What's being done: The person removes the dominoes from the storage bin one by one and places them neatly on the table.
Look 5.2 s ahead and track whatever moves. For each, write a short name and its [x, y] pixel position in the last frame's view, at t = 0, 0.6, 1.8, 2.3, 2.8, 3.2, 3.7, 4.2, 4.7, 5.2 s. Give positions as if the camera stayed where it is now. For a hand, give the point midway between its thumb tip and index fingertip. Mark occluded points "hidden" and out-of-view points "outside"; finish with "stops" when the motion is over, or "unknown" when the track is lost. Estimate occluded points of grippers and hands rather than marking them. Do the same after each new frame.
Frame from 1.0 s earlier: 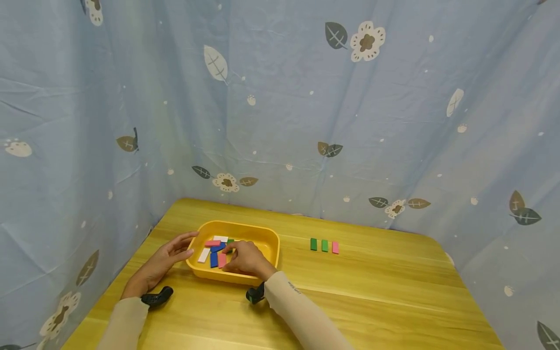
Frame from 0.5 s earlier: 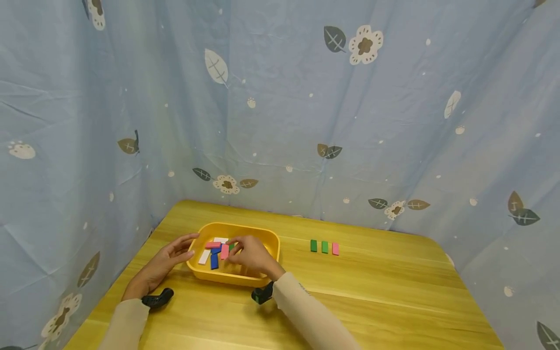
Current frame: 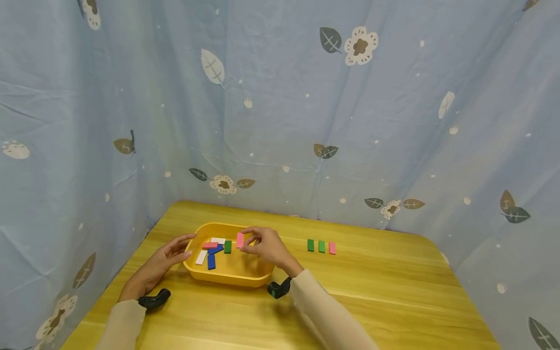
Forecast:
pink domino: [240, 240] [265, 238] [315, 241] [333, 243] [344, 247] stops
right hand: [237, 243] [262, 238] [312, 243] [331, 246] [342, 247] [343, 248] [342, 249] [342, 249] [341, 244] [324, 237]

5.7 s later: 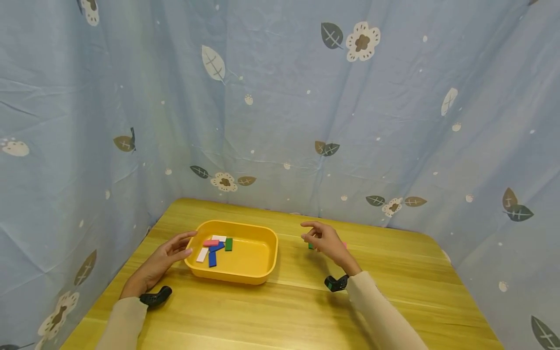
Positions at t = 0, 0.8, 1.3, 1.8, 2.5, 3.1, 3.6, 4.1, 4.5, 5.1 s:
blue domino: [213, 260] [213, 260] [213, 260] [213, 260] [213, 260] [213, 260] [212, 260] [216, 256] [230, 247] [258, 241]
right hand: [298, 231] [257, 232] [236, 241] [218, 252] [210, 259] [208, 262] [208, 262] [211, 258] [228, 249] [255, 243]

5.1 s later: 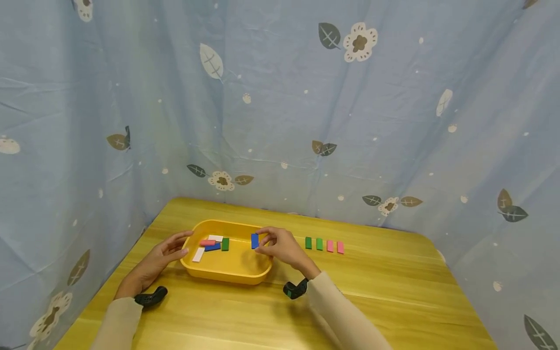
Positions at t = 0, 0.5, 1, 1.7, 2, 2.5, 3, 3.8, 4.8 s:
blue domino: [255, 241] [275, 241] [297, 242] [328, 247] [339, 249] [350, 249] stops
right hand: [252, 243] [273, 241] [294, 243] [326, 249] [337, 251] [349, 250] [350, 249] [349, 242] [293, 229]

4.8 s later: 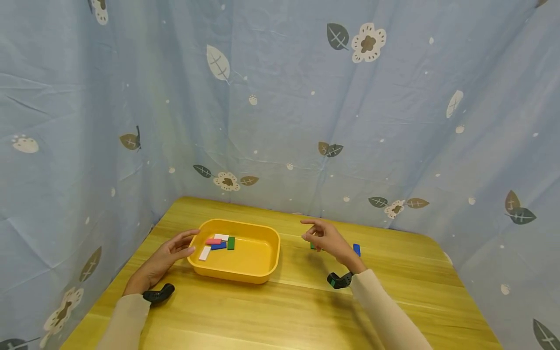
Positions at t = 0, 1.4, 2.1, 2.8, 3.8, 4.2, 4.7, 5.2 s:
green domino: [231, 243] [231, 243] [231, 243] [230, 242] [230, 244] [232, 244] [248, 238] [269, 233]
right hand: [299, 229] [242, 233] [231, 239] [227, 242] [227, 246] [228, 245] [244, 241] [265, 234]

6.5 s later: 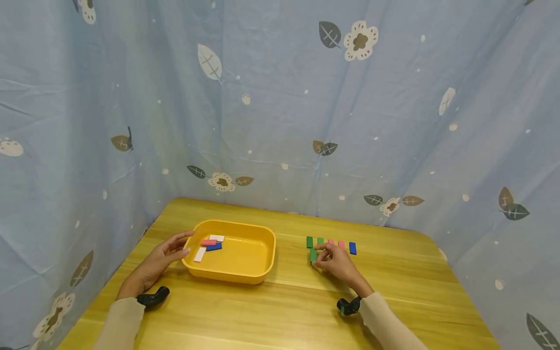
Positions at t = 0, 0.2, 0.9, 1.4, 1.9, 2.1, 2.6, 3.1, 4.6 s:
right hand: [311, 256] [309, 258] [308, 259] [307, 254] [292, 243] [282, 239] [250, 234] [225, 241] [213, 260]

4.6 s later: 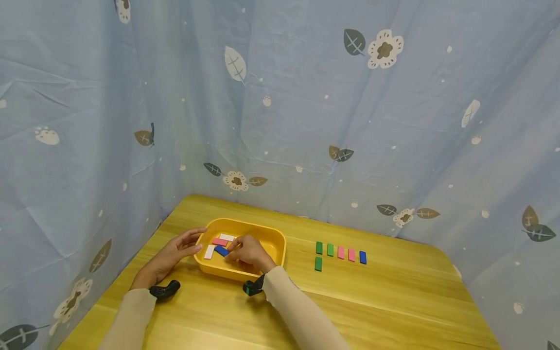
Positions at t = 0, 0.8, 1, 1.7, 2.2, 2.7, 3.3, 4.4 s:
blue domino: [221, 251] [219, 255] [220, 256] [226, 251] [245, 244] [267, 243] [301, 248] [331, 265]
right hand: [223, 257] [218, 257] [216, 257] [223, 253] [242, 247] [265, 246] [298, 248] [330, 266]

